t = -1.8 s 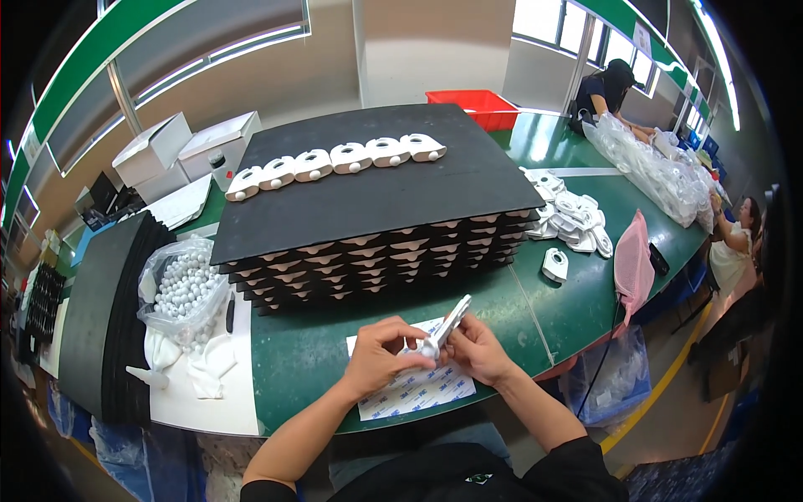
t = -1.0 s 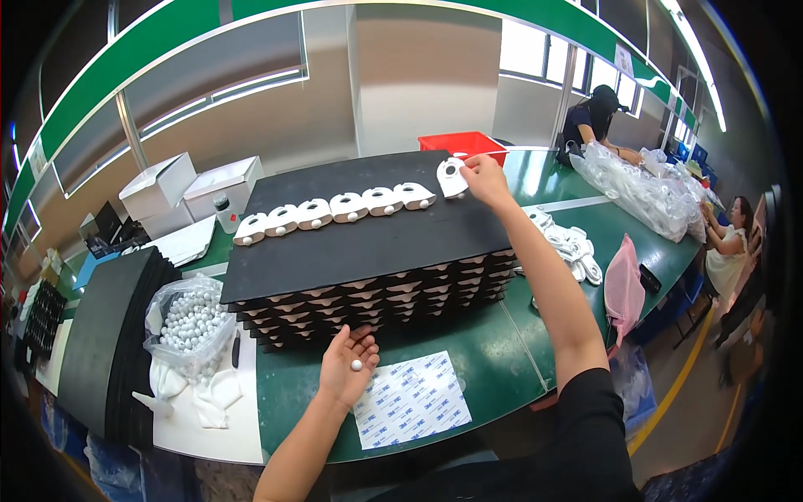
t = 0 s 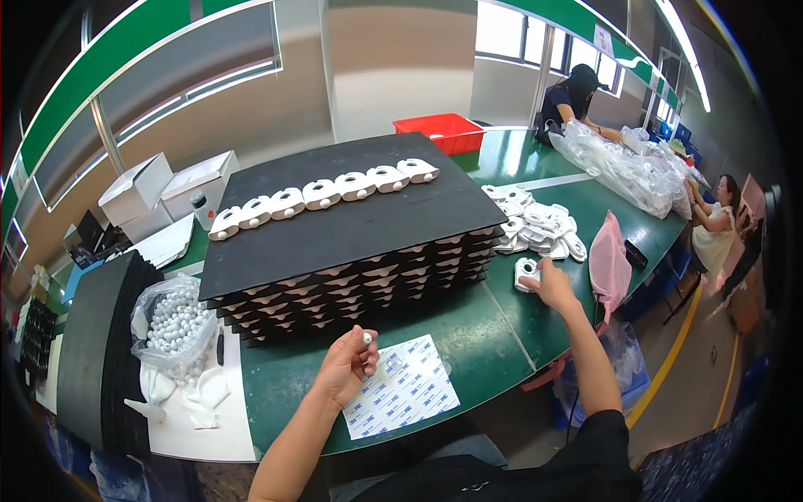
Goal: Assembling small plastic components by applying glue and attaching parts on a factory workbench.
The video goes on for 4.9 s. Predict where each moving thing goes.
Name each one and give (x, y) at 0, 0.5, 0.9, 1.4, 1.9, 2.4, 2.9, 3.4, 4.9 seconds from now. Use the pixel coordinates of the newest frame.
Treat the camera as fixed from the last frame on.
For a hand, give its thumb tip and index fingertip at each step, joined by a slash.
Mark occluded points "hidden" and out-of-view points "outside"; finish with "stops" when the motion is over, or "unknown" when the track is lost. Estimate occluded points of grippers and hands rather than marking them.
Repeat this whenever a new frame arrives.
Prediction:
white plastic housing: (527, 275) (444, 333) (403, 352) (401, 358) (428, 332) (428, 333) (422, 348) (448, 143) (441, 168)
small white ball knob: (366, 338) (371, 332) (373, 329) (373, 329) (390, 341) (396, 348) hidden hidden hidden
left hand: (359, 329)/(372, 336) (373, 339)/(373, 328) (369, 334)/(373, 322) (369, 333)/(376, 321) (392, 352)/(390, 333) (400, 357)/(400, 341) (411, 386)/(403, 369) (392, 352)/(396, 332) (363, 338)/(369, 330)
right hand: (522, 283)/(543, 267) (464, 336)/(463, 329) (419, 356)/(417, 350) (420, 358)/(418, 350) (433, 337)/(426, 328) (434, 337)/(425, 329) (426, 355)/(418, 346) (463, 148)/(467, 136) (530, 254)/(535, 240)

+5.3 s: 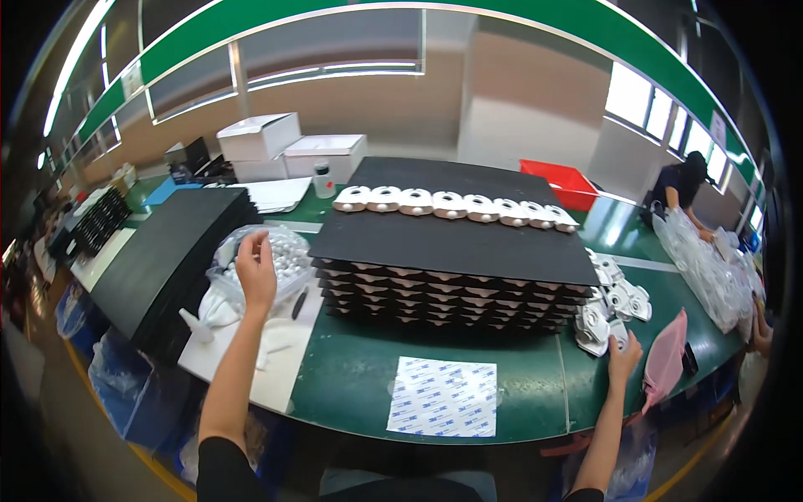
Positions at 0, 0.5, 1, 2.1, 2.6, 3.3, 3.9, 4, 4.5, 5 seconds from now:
white plastic housing: hidden hidden (615, 342) (534, 374) (471, 370) (459, 379) (498, 361) (499, 360) (498, 363) (461, 324)
white plastic housing: (619, 334) (625, 335) hidden (618, 350) stops
small white ball knob: hidden hidden hidden (445, 331) (447, 333) (451, 337) (462, 357) (463, 359) (467, 365) (405, 307)
left hand: (272, 246)/(271, 240) (292, 259)/(276, 247) (246, 238)/(243, 244) (441, 329)/(448, 325) (442, 336)/(450, 330) (446, 341)/(454, 332) (459, 364)/(464, 349) (462, 371)/(469, 357) (464, 372)/(466, 365) (447, 352)/(438, 352)
right hand: (614, 340)/(632, 333) (628, 335)/(638, 331) (628, 335)/(633, 332) (538, 381)/(544, 372) (480, 380)/(480, 372) (477, 385)/(475, 374) (502, 367)/(499, 355) (503, 366)/(500, 357) (498, 366)/(497, 363) (469, 330)/(467, 316)

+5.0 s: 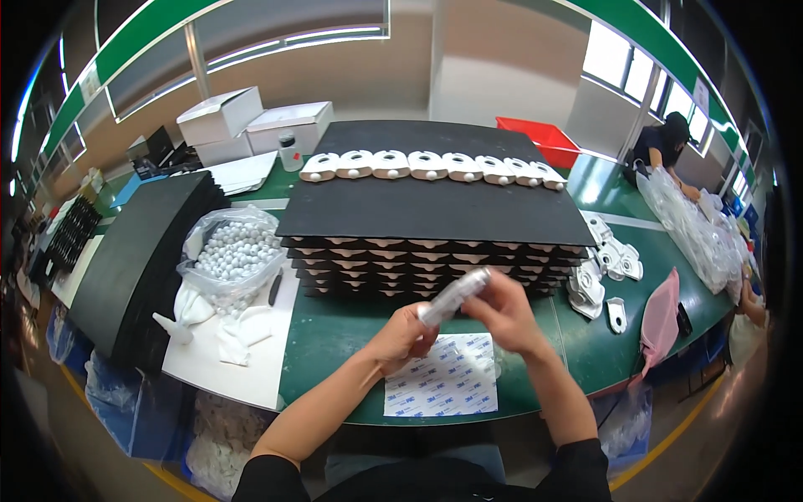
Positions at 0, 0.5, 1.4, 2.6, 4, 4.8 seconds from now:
white plastic housing: (453, 297) (315, 201) (308, 204) stops
white plastic housing: hidden hidden hidden (460, 345) (495, 336) (370, 199)
small white ball knob: (387, 281) (314, 220) (304, 221) stops
small white ball knob: hidden hidden (435, 307) (436, 305) (467, 339) hidden
left hand: (439, 326)/(429, 327) (404, 298)/(413, 295) (425, 298)/(433, 301) (427, 305)/(436, 308) (459, 342)/(457, 342) (399, 286)/(411, 292)
right hand: (462, 302)/(458, 286) (326, 193)/(332, 201) (600, 285)/(607, 265) (474, 352)/(473, 346) (497, 338)/(493, 337) (391, 208)/(396, 187)

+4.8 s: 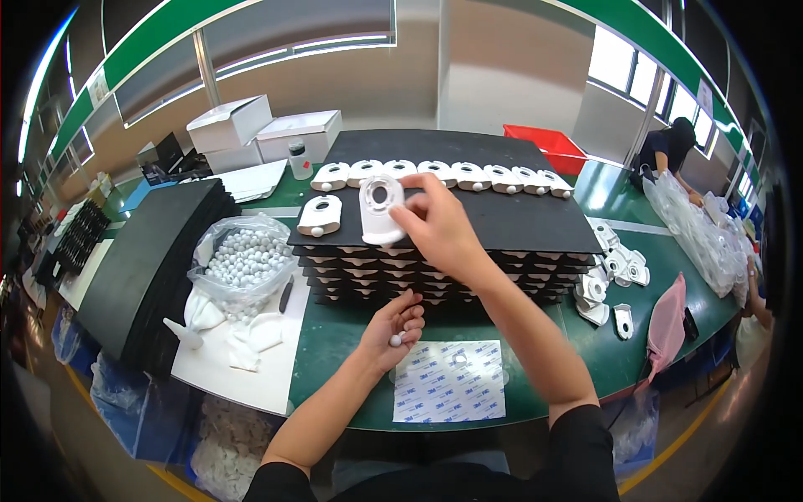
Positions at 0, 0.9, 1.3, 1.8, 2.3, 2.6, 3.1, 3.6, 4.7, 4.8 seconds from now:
white plastic housing: (381, 210) (361, 212) stops
white plastic housing: hidden (592, 287) (591, 288) (622, 286) (550, 331) (496, 345) (470, 354) (465, 359) (499, 341) (500, 341)
small white ball knob: hidden hidden (433, 314) (440, 311) (444, 313) (441, 311) (444, 315) (446, 317) (466, 345) (467, 345)
left hand: (408, 294)/(420, 300) (417, 298)/(428, 316) (431, 308)/(436, 311) (437, 310)/(444, 314) (440, 316)/(445, 309) (437, 312)/(444, 313) (441, 315)/(447, 316) (441, 318)/(450, 310) (465, 352)/(469, 341) (465, 352)/(470, 341)
right hand: (401, 218)/(406, 197) (619, 258)/(621, 247) (591, 302)/(596, 280) (638, 289)/(632, 288) (541, 345)/(548, 337) (499, 358)/(500, 347) (482, 362)/(483, 351) (481, 364)/(480, 354) (504, 346)/(501, 335) (505, 345)/(502, 336)

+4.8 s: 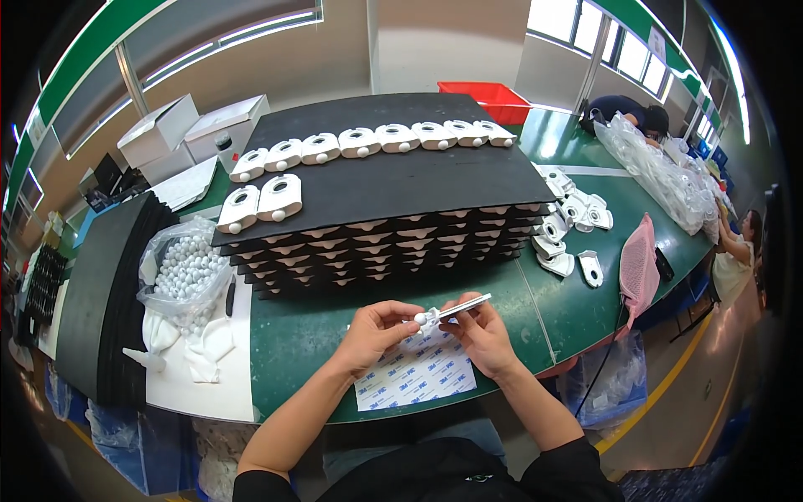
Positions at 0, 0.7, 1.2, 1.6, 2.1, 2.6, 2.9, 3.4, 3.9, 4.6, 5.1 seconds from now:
white plastic housing: (455, 310) (378, 247) (331, 189) stops
white plastic housing: hidden hidden hidden (548, 245) (542, 256) (543, 281) (477, 300) (424, 328) (416, 337) (454, 310) (436, 305)
small white ball knob: (420, 319) (373, 259) (333, 208) stops
small white ball knob: hidden hidden (369, 298) (375, 290) (382, 290) (394, 293) (391, 295) (395, 294) (392, 293) (419, 321) (408, 267)
left hand: (419, 327)/(423, 314) (395, 304)/(394, 282) (376, 300)/(371, 276) (366, 279)/(381, 288) (380, 289)/(388, 283) (391, 294)/(400, 288) (388, 296)/(392, 296) (393, 300)/(393, 297) (392, 300)/(395, 287) (422, 332)/(426, 316) (418, 341)/(414, 327)
right hand: (463, 313)/(458, 303) (410, 247)/(402, 233) (358, 166)/(359, 168) (560, 161)/(558, 154) (553, 271)/(548, 265) (550, 286)/(560, 275) (495, 307)/(493, 298) (441, 333)/(439, 325) (437, 337)/(435, 327) (459, 315)/(451, 306) (443, 316)/(436, 304)

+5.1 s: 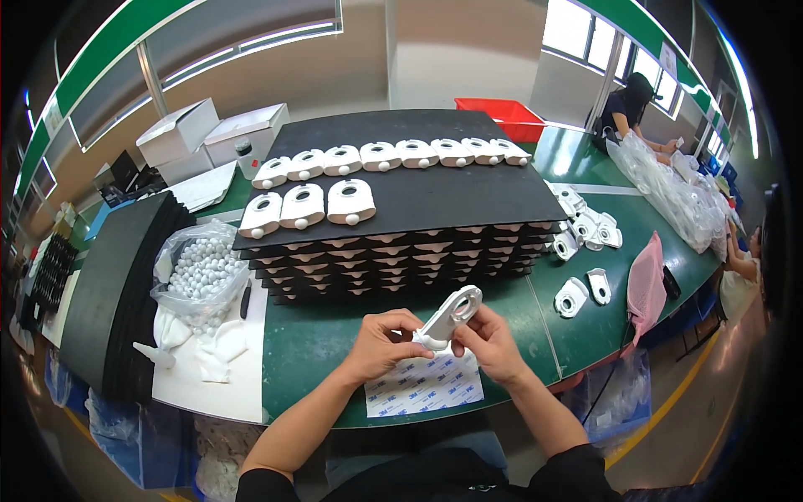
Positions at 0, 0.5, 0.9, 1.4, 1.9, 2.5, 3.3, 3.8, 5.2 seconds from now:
white plastic housing: (448, 316) (404, 193) (398, 198) stops
white plastic housing: (571, 297) (571, 297) (571, 297) (568, 299) (514, 308) (435, 338) (466, 320) (463, 323) (456, 187)
small white ball knob: (423, 279) (413, 216) (402, 216) stops
small white ball knob: hidden (363, 327) (375, 308) (389, 302) (396, 299) (399, 297) (424, 319) (428, 331) (459, 210)
left hand: (429, 351)/(426, 337) (368, 288)/(379, 292) (374, 304)/(376, 290) (382, 292)/(396, 301) (392, 301)/(395, 288) (394, 299)/(403, 292) (422, 328)/(424, 313) (431, 343)/(429, 328) (229, 264)/(236, 255)
right hand: (454, 328)/(448, 316) (420, 180)/(425, 175) (476, 181)/(474, 172) (582, 292)/(565, 282) (533, 311)/(531, 302) (450, 343)/(450, 334) (471, 326)/(464, 316) (467, 327)/(462, 322) (466, 181)/(464, 170)

